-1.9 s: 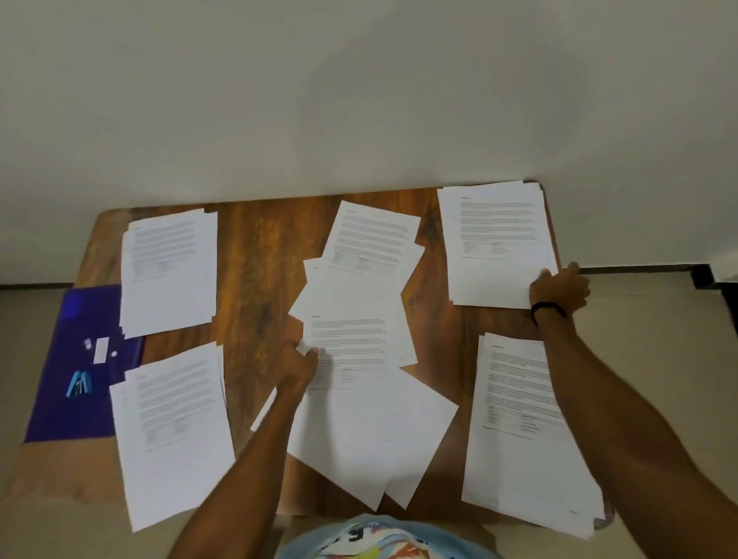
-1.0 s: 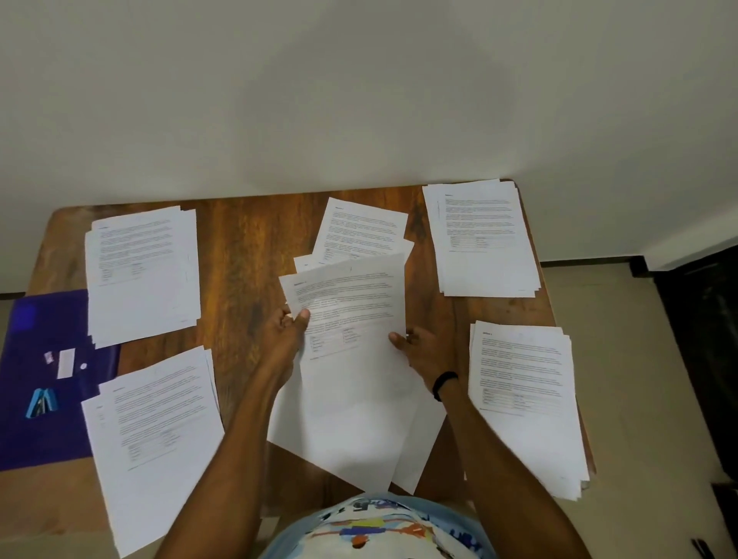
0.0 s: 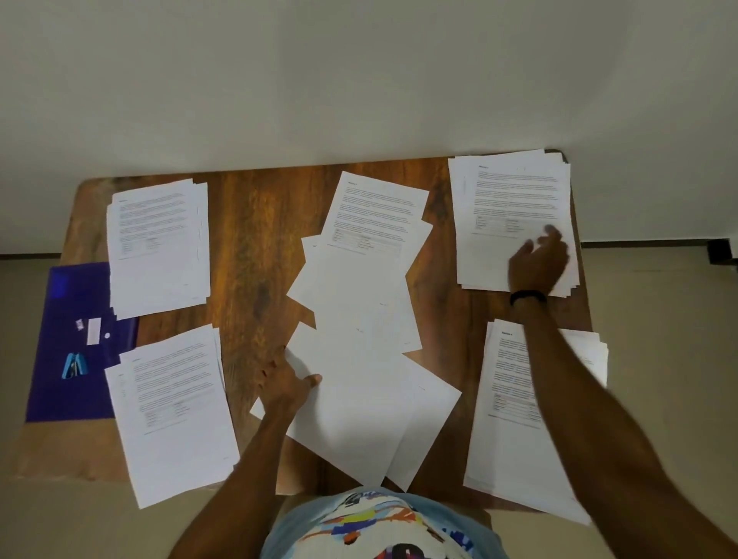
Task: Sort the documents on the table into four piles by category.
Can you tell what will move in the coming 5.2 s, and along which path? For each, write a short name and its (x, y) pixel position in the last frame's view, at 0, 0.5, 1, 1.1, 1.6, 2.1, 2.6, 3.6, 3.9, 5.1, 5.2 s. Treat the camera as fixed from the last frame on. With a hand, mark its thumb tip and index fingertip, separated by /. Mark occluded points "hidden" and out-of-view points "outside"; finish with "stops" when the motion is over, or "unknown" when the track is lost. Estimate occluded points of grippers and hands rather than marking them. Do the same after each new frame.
printed paper sheet: (340, 403) (333, 410) (314, 334) (277, 325) (264, 349) (266, 349) (301, 341) (329, 337) (262, 312) (152, 249) (151, 246)
printed paper sheet: (369, 234) (369, 234) (369, 234) (369, 234) (369, 234) (369, 234) (369, 234) (369, 234) (369, 234) (369, 234) (345, 240)
left hand: (320, 372)/(273, 350) (292, 360)/(290, 361) (284, 346)/(297, 341) (291, 352)/(291, 333) (228, 364)/(232, 333) (221, 364)/(224, 331) (266, 365)/(265, 351) (277, 376)/(269, 374) (222, 376)/(213, 364) (191, 289)/(176, 276) (201, 284)/(182, 272)
right hand: (530, 245)/(544, 232) (358, 393)/(390, 355) (332, 363)/(340, 347) (293, 378)/(299, 356) (316, 334)/(339, 317) (324, 342)/(331, 333) (360, 359)/(363, 349) (374, 366)/(378, 357) (305, 339)/(307, 330) (270, 249)/(271, 245) (296, 246)/(298, 244)

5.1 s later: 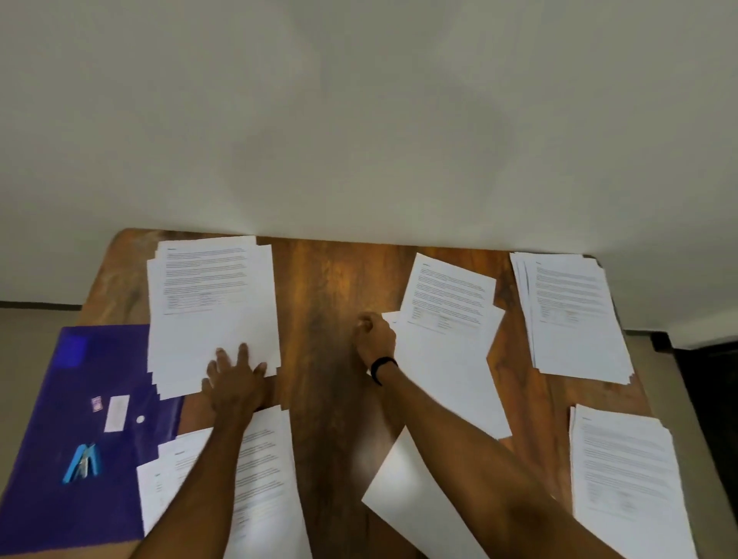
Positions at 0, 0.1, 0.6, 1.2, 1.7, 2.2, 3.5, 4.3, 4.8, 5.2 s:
printed paper sheet: (444, 323) (447, 322) (441, 328) (438, 331) (335, 388) (355, 435) (281, 496) (280, 485) stops
printed sheet with title: (421, 501) (421, 501) (421, 501) (421, 501) (421, 501) (421, 501) (438, 501) (431, 437) (426, 422) (425, 478)
left hand: (264, 363)/(241, 346) (277, 358)/(251, 343) (405, 319)/(389, 306) (405, 302)/(404, 302) (232, 452)/(190, 465) (293, 503)/(232, 517) (352, 492)/(335, 468) (383, 437)/(369, 416) (402, 432)/(396, 410) (380, 454)/(376, 459)
right hand: (364, 324)/(360, 320) (391, 323)/(388, 320) (437, 345)/(486, 340) (450, 334)/(494, 326) (380, 392)/(387, 403) (402, 442)/(405, 443) outside/(420, 538) (484, 451)/(474, 426) (517, 423)/(510, 419) (488, 451)/(500, 472)

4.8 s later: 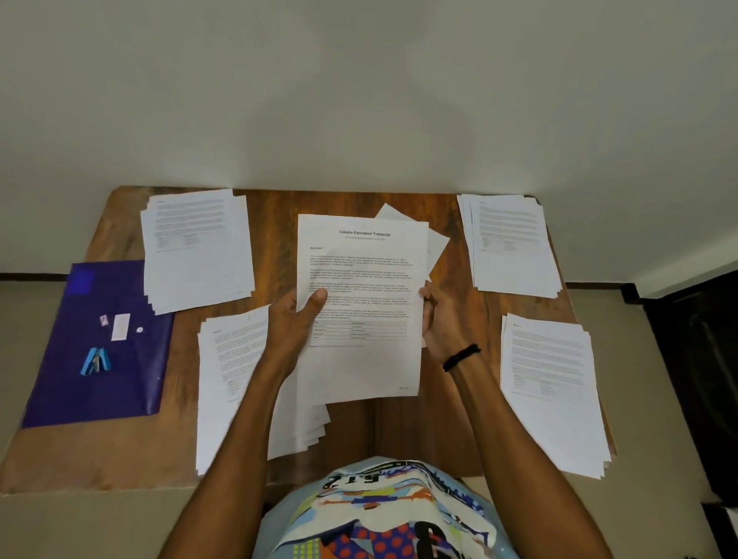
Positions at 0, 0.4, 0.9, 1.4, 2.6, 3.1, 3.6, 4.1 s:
printed sheet with title: (360, 307) (367, 357) (379, 345) (367, 315) (192, 239) (196, 246) (206, 249) (206, 249)
printed sheet with title: (424, 236) (424, 236) (424, 236) (424, 236) (424, 236) (383, 255) (387, 253) (393, 258)
left hand: (325, 291)/(322, 278) (322, 329)/(320, 336) (345, 327)/(335, 327) (338, 324)/(321, 328) (186, 267)/(170, 279) (191, 274)/(157, 288) (276, 289)/(270, 293) (369, 263)/(345, 254)
right hand: (419, 291)/(412, 286) (408, 325)/(413, 335) (423, 352)/(421, 356) (405, 341)/(405, 337) (380, 323)/(375, 324) (400, 283)/(408, 277) (411, 255)/(443, 234) (423, 247)/(424, 239)

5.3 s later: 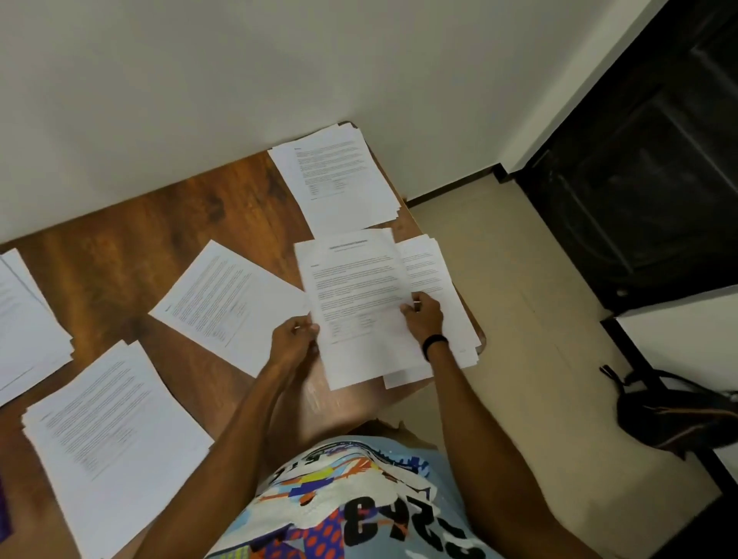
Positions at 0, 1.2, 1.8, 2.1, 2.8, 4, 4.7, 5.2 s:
printed paper sheet: (115, 444) (115, 444) (115, 444) (115, 444) (115, 444) (115, 444) (133, 439) hidden
printed sheet with title: (360, 308) (410, 309) (410, 309) (410, 309) hidden hidden hidden hidden
printed paper sheet: (231, 305) (271, 318) (267, 326) (290, 310) (403, 309) (397, 312) (404, 305) (404, 305)
stack of printed papers: (115, 444) (115, 444) (115, 444) (115, 444) (115, 444) (115, 444) (130, 441) (133, 442)
stack of printed papers: (438, 305) (438, 305) (438, 305) (438, 305) (407, 314) (399, 315) (402, 307) (402, 307)
left hand: (316, 326)/(317, 329) (304, 384)/(287, 356) (266, 358)/(254, 351) (272, 347)/(263, 345) (367, 333)/(359, 314) (324, 342)/(309, 329) (106, 457)/(48, 514) (98, 465)/(41, 496)
right hand: (404, 309)/(406, 305) (304, 348)/(338, 312) (307, 347)/(320, 324) (327, 337)/(329, 319) (434, 331)/(463, 312) (382, 310)/(386, 295) (248, 380)/(242, 391) (167, 410)/(172, 405)

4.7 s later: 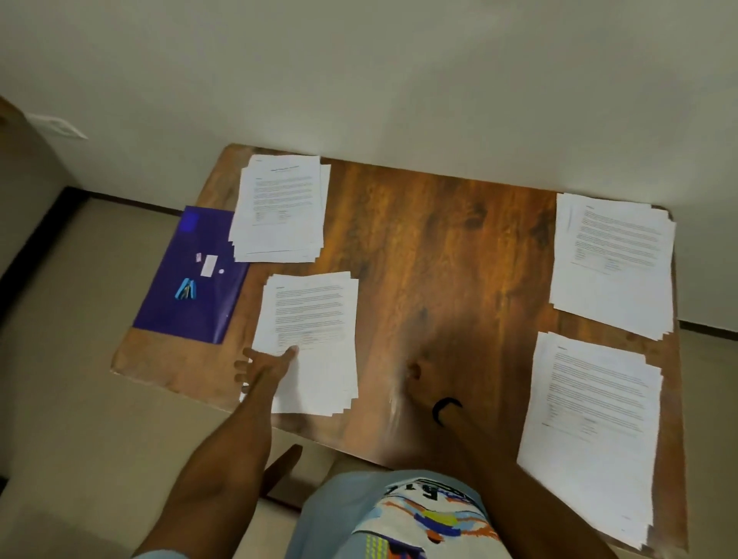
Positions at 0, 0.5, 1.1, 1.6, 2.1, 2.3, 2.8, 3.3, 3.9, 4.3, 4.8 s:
stack of printed papers: (307, 343) (302, 341) (298, 334) (305, 343) (319, 350) (325, 339) (360, 306) (356, 294) (363, 312) (377, 352) (370, 362)
left hand: (297, 347)/(248, 352) (287, 346)/(249, 336) (283, 323)/(272, 315) (301, 330)/(279, 333) (295, 351)/(294, 339) (301, 342)/(292, 327) (317, 314)/(311, 299) unknown
right hand: (415, 375)/(409, 381) (349, 347)/(350, 344) (339, 338)/(342, 339) (330, 347)/(337, 340) (336, 346)/(343, 335) (344, 346)/(348, 335) (392, 320)/(396, 304) (393, 313)/(400, 299) (404, 318)/(409, 314) (418, 349)/(425, 348) (412, 384)/(415, 381)

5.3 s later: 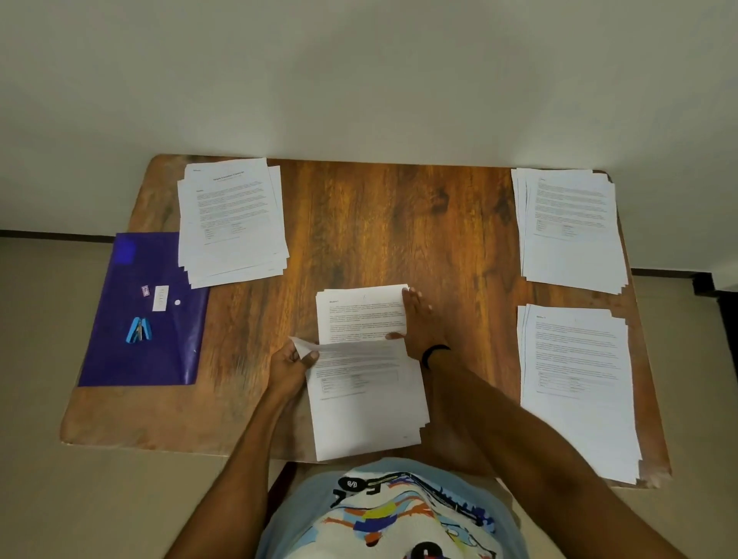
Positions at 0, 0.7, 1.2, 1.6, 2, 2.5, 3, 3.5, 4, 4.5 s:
stack of printed papers: (366, 372) (322, 371) (323, 370) (321, 372) (319, 372) (322, 369) (320, 369) (310, 375) (297, 384) (281, 372)
printed sheet with title: hidden hidden hidden (323, 313) (323, 313) (323, 313) (323, 313) (309, 329) (330, 346) (367, 342)
left hand: (317, 355)/(315, 354) (277, 343)/(280, 344) (266, 337)/(278, 326) (276, 352)/(280, 349) (274, 341)/(278, 339) (275, 345)/(281, 341) (271, 346)/(274, 347) (277, 351)/(273, 339) (251, 347)/(243, 345) (241, 354)/(232, 345)
right hand: (391, 331)/(410, 291) (352, 334)/(354, 318) (369, 314)/(361, 322) (355, 335)/(355, 309) (343, 344)/(348, 314) (361, 336)/(360, 333) (365, 315)/(363, 319) (339, 353)/(330, 333) (362, 329)/(382, 296) (430, 321)/(435, 298)

